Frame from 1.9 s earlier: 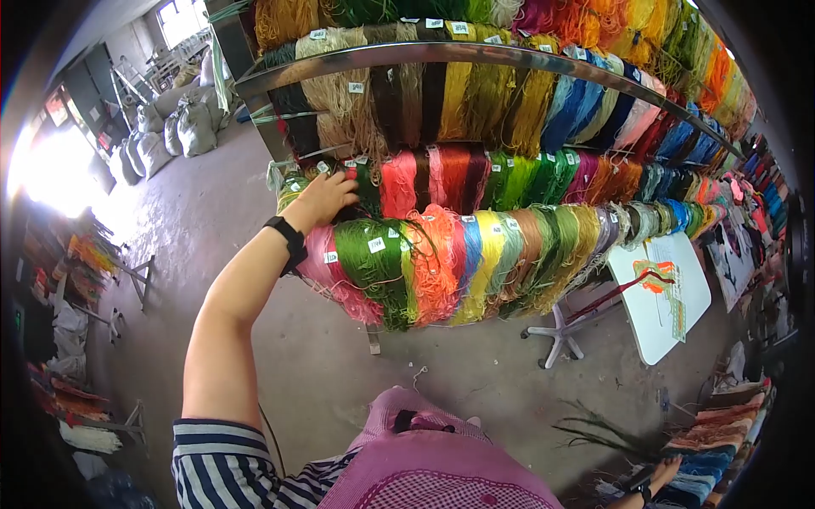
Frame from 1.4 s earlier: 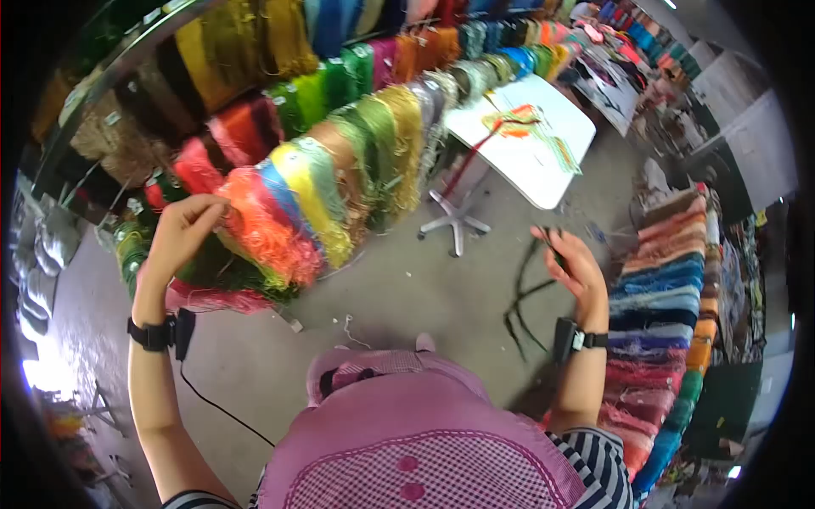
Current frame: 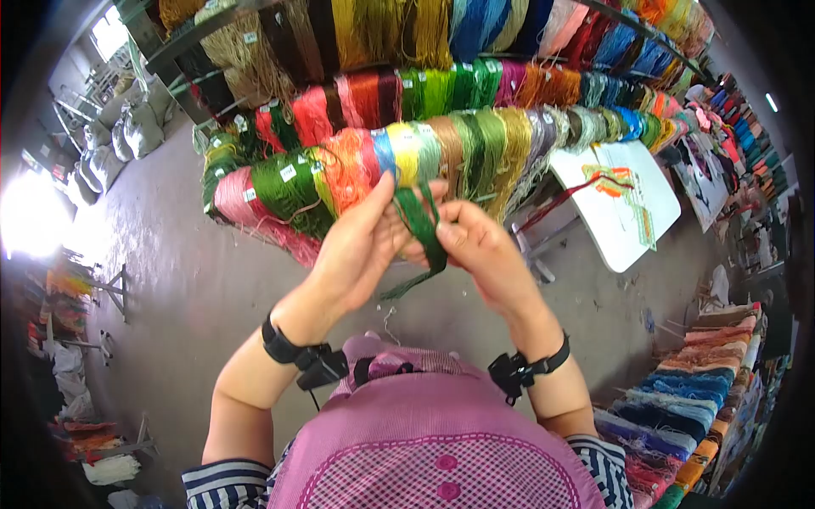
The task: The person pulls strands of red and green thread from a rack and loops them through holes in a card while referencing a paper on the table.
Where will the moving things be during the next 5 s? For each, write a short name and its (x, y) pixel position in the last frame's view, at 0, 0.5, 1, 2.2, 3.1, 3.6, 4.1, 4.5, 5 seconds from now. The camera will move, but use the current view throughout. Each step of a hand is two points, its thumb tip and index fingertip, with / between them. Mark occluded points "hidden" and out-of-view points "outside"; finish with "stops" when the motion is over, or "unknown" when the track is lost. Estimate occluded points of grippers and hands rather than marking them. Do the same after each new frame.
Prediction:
dark green thread bundle: (422, 227) (383, 240) (380, 225) (401, 227) (395, 224) (388, 233) (394, 225) (410, 221) (400, 222)
left hand: (384, 176)/(437, 190) (394, 217)/(413, 210) (386, 212)/(408, 210) (393, 228)/(410, 221) (367, 196)/(403, 222) (379, 216)/(396, 235) (388, 230)/(399, 224) (379, 202)/(407, 206) (373, 198)/(402, 204)
right hand: (442, 224)/(425, 217) (426, 240)/(414, 234) (426, 241)/(418, 229) (424, 239)/(417, 234) (423, 226)/(413, 223) (414, 241)/(405, 236) (420, 233)/(411, 226) (417, 227)/(401, 228) (424, 216)/(407, 206)

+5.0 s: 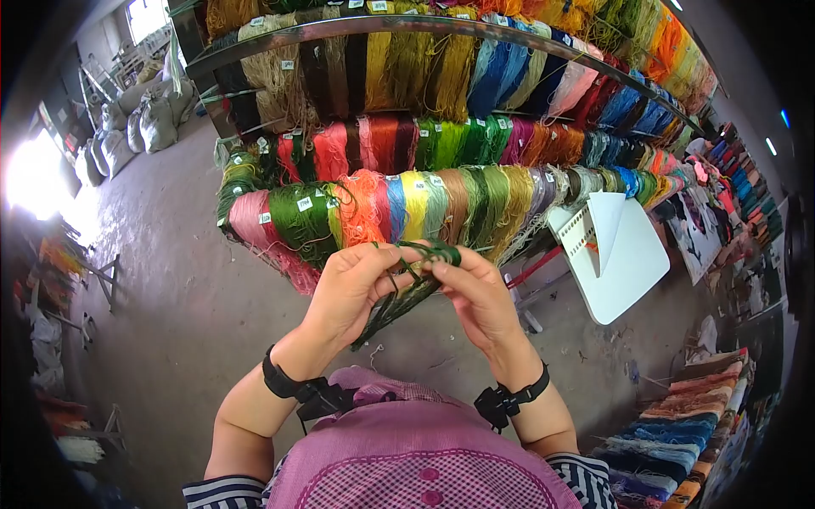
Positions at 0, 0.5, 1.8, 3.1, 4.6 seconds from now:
dark green thread bundle: (414, 267) (413, 266) (383, 262) (400, 259) (293, 201)
left hand: (393, 244)/(417, 251) (401, 247)/(422, 259) (267, 174)/(267, 163) (223, 144)/(226, 149) (256, 228)/(256, 223)
right hand: (436, 264)/(421, 254) (428, 270)/(418, 265) (430, 246)/(425, 251) (425, 245)/(426, 250) (272, 164)/(273, 169)

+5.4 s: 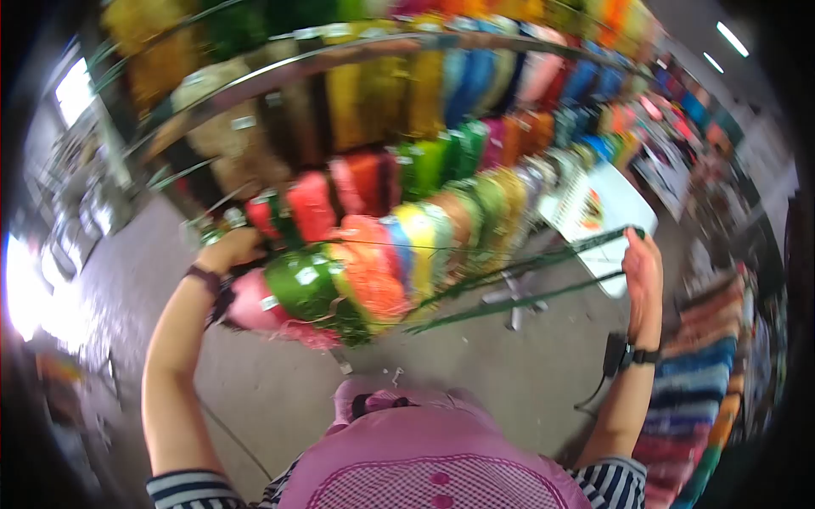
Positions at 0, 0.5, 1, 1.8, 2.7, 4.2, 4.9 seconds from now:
dark green thread bundle: (548, 261) (698, 316) (715, 325) (696, 289) (696, 268) (640, 218) (641, 232)
perforated card with threads: (565, 197) (565, 197) (565, 197) (565, 197) (565, 197) (630, 248) (633, 252)
left hand: (265, 257)/(262, 249) (268, 242)/(267, 240) (595, 268)/(596, 255) (634, 250)/(631, 248) (677, 270)/(672, 281) (629, 238)/(626, 239) (631, 236)/(630, 237)
right hand: (631, 230)/(627, 232) (726, 295)/(723, 300) (723, 309)/(719, 312) (716, 285)/(709, 296) (702, 272)/(706, 274) (637, 223)/(636, 224) (638, 239)/(635, 233)

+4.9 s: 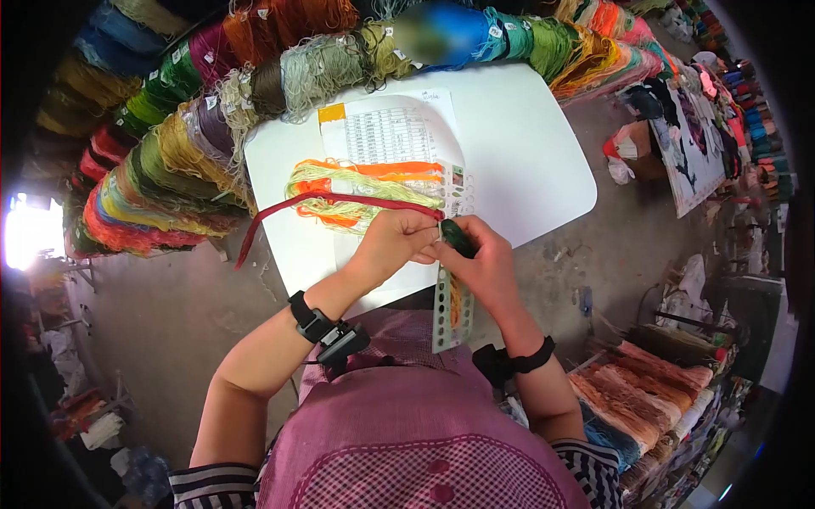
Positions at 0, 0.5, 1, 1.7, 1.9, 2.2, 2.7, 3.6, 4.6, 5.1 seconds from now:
dark green thread bundle: (456, 237) (439, 223) (432, 237) (368, 226) (331, 226) (331, 225) (323, 227) (326, 190) (534, 144) (681, 120)
perforated card with threads: (453, 261) (453, 266) (442, 262) (445, 257) (443, 256) (445, 258) (444, 257) (443, 256) (738, 197) (716, 157)
left hand: (433, 232)/(440, 231) (392, 211)/(401, 215) (420, 243)/(431, 243) (349, 221)/(358, 213) (408, 223)/(402, 231) (408, 223)/(401, 227) (393, 226)/(390, 223) (372, 272)/(383, 246) (369, 278)/(378, 248) (367, 274)/(376, 243)
right hand: (436, 249)/(453, 231) (441, 240)/(455, 221) (430, 239)/(448, 209) (424, 245)/(429, 240) (423, 235)/(424, 227) (419, 232)/(425, 224) (423, 233)/(427, 221) (431, 258)/(444, 222) (756, 215)/(750, 201) (753, 207)/(750, 186)

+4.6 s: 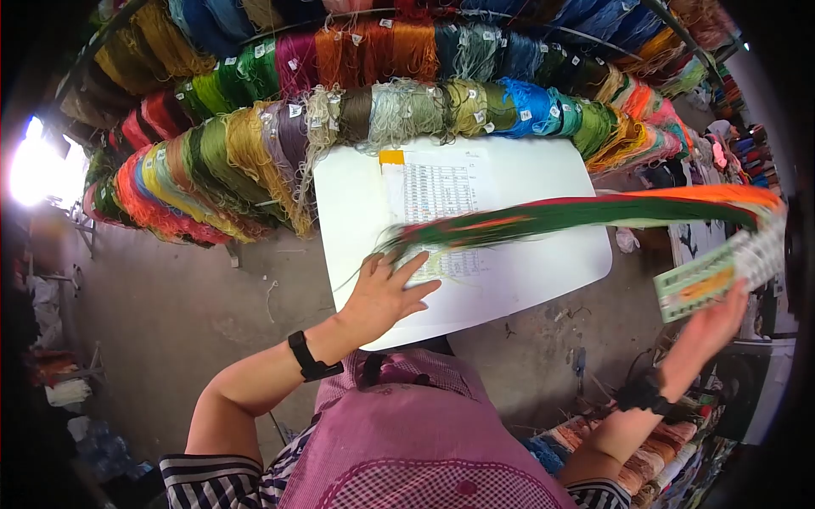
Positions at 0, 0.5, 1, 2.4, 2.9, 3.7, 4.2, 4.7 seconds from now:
dark green thread bundle: (573, 216) (690, 207) (522, 235) (564, 235) (564, 235) (564, 235) (571, 236) (575, 238)
perforated card with threads: (723, 267) (712, 257) (569, 228) (503, 251) (572, 280) (575, 287) (566, 282) (562, 281)
printed paper sheet: (439, 210) (439, 210) (439, 210) (439, 210) (439, 210) (487, 282) stops
left hand: (423, 311)/(436, 286) (422, 307)/(437, 281) (422, 302)/(437, 278) (337, 302)/(349, 277) (427, 294)/(408, 269) (457, 303)/(454, 279) (460, 307)/(457, 281) (462, 311)/(460, 282)
right hand: (741, 280)/(738, 269) (737, 273)/(737, 258) (592, 243)/(584, 243) (472, 291)/(474, 245) (510, 308)/(536, 254) (526, 313)/(546, 257) stops

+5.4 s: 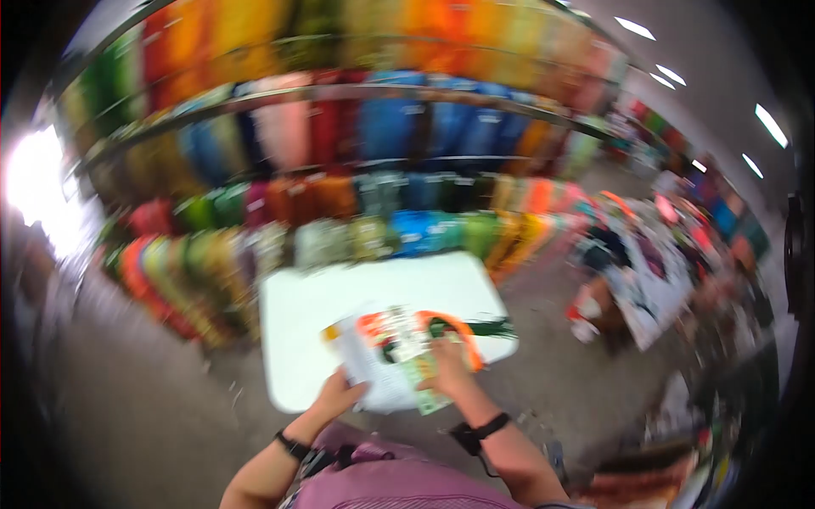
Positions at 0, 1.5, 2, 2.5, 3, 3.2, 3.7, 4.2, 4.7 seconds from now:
dark green thread bundle: (478, 328) (347, 286) stops
perforated card with threads: (413, 354) (127, 200) stops
printed paper sheet: (376, 365) (253, 300) stops
light green thread strands: hidden (190, 221) (190, 221) (190, 221) (190, 221) (191, 215) (176, 221) (182, 227) (193, 252)
left hand: (367, 384)/(362, 370) (168, 224)/(178, 209) (162, 222)/(169, 209) (168, 219)/(172, 210) (183, 206)/(182, 207) (181, 209)/(179, 213) (163, 221)/(161, 222) (166, 231)/(167, 232) (189, 213)/(183, 203)
right hand: (419, 389)/(429, 346) (195, 266)/(192, 249) (182, 206)/(175, 203) (191, 204)/(185, 202) (192, 205)/(191, 206) (192, 206)/(191, 206) (178, 242)/(186, 241) (173, 206)/(172, 210) (180, 280)/(183, 287)

